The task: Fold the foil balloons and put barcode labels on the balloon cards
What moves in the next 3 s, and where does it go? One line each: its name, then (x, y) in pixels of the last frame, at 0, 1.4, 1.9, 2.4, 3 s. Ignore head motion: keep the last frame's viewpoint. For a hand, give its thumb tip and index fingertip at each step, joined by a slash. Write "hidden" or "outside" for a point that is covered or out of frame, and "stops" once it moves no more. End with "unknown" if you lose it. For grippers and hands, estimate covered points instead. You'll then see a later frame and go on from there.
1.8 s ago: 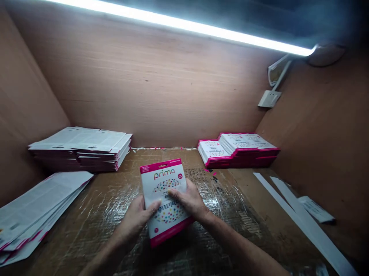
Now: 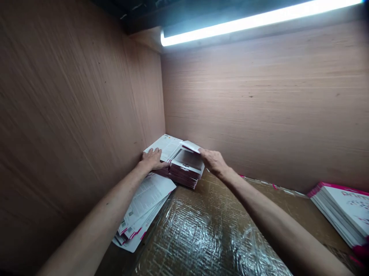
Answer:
bundle of pink and white balloon cards: (191, 146) outside outside (257, 272) outside
left hand: (170, 163)/(166, 154) outside unknown
right hand: (204, 157)/(200, 156) (206, 187)/(206, 177) (170, 155)/(169, 154) (344, 260)/(309, 252) outside

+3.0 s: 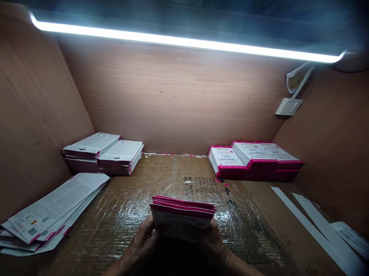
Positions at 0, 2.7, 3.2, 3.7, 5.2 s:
bundle of pink and white balloon cards: (182, 219) hidden hidden (179, 221) (163, 212)
white paper strip: hidden (318, 216) (334, 232) (316, 150) (168, 212)
right hand: (182, 230)/(181, 218) (294, 200)/(298, 200) (311, 197)/(314, 195) (302, 155)/(293, 160) (188, 211)/(183, 205)

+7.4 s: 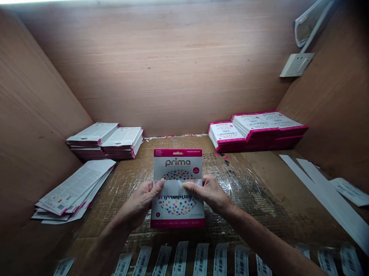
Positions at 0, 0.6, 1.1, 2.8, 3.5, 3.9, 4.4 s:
bundle of pink and white balloon cards: (178, 189) (178, 190) (184, 189) (200, 201) (170, 189) (170, 185) (197, 161)
white paper strip: (178, 187) (177, 189) (183, 188) (196, 192) (171, 187) (171, 183) (198, 162)
white barcode label: hidden hidden hidden (354, 240) (174, 186) (175, 182) (200, 160)
left hand: (168, 182)/(173, 189) (171, 186)/(176, 192) (179, 186)/(182, 183) (197, 197)/(186, 202) (170, 189)/(167, 195) (168, 181)/(167, 191) (182, 175)/(177, 166)
right hand: (184, 186)/(183, 186) (185, 186)/(183, 186) (191, 188)/(188, 187) (367, 232)/outside (181, 185)/(189, 187) (178, 179)/(189, 166) (198, 154)/(206, 148)

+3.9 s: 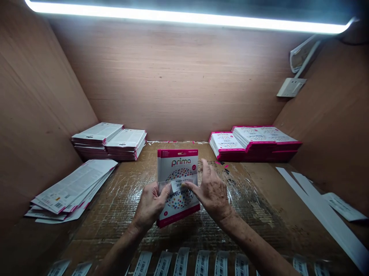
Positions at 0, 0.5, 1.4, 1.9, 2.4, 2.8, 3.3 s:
bundle of pink and white balloon cards: (178, 187) (201, 168) (228, 140) stops
bundle of pink and white balloon cards: hidden hidden (123, 140) (126, 136) (114, 175) (122, 182) (131, 186)
single pink and white balloon card: hidden hidden hidden hidden (111, 140) (127, 143) (137, 154)
white paper strip: (177, 186) (202, 167) hidden hidden hidden hidden hidden
white barcode label: (181, 185) (204, 166) hidden hidden hidden hidden hidden
left hand: (175, 184)/(172, 193) (189, 178)/(181, 170) (105, 205)/(115, 204) (102, 202)/(112, 202) (108, 176)/(118, 170) (118, 189)/(123, 187) (116, 191)/(125, 183)
right hand: (184, 182)/(194, 171) (203, 160)/(210, 155) (144, 152)/(146, 143) (131, 146)/(132, 141) (139, 165)/(133, 164) (137, 158)/(133, 150) (156, 154)/(152, 152)

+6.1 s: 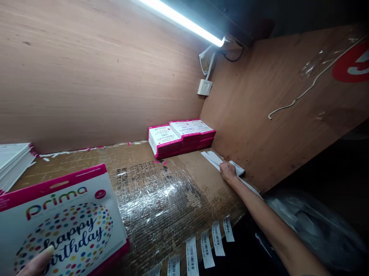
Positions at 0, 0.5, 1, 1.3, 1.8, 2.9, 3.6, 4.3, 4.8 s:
bundle of pink and white balloon cards: hidden (100, 236) (84, 244) (76, 239) (81, 229) (96, 237) (101, 242) (116, 236) (108, 235)
white paper strip: (226, 168) (162, 186) (85, 233) (81, 230) (92, 227) (102, 230) (101, 242) (105, 234) (100, 229)
right hand: (217, 168)/(219, 164) (163, 178)/(166, 184) (117, 213)/(133, 219) (108, 213)/(122, 197) (123, 207)/(137, 201) (129, 212)/(130, 213) (110, 244)/(113, 231) (135, 223)/(126, 210) (124, 224)/(122, 224)

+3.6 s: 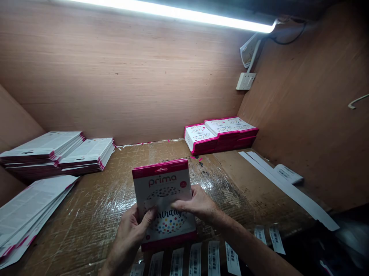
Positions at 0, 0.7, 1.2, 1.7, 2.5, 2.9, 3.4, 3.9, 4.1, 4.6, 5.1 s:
bundle of pink and white balloon cards: (164, 204) (177, 201) (170, 199) (172, 199) (168, 204) (169, 204) (163, 202) (177, 201) (169, 195) (156, 192) (156, 186)
white paper strip: (164, 204) (170, 197) (165, 194) (169, 197) (167, 204) (168, 203) (164, 196) (178, 197) (168, 192) (154, 191) (156, 183)
white barcode label: hidden hidden hidden hidden hidden hidden hidden (245, 213) (176, 197) (157, 189) (159, 181)
left hand: (158, 205)/(158, 203) (131, 198)/(165, 204) (132, 188)/(154, 192) (150, 186)/(160, 192) (156, 199)/(158, 207) (162, 201)/(165, 203) (161, 198)/(158, 194) (172, 198)/(170, 196) (166, 194)/(165, 192) (151, 191)/(151, 188) (151, 185)/(153, 183)
right hand: (172, 206)/(170, 199) (190, 194)/(181, 185) (180, 195)/(175, 196) (181, 196)/(175, 196) (178, 204)/(173, 201) (180, 202)/(174, 201) (240, 198)/(232, 194) (253, 208)/(252, 211) (183, 196)/(189, 200) (160, 184)/(166, 190) (160, 176)/(167, 172)

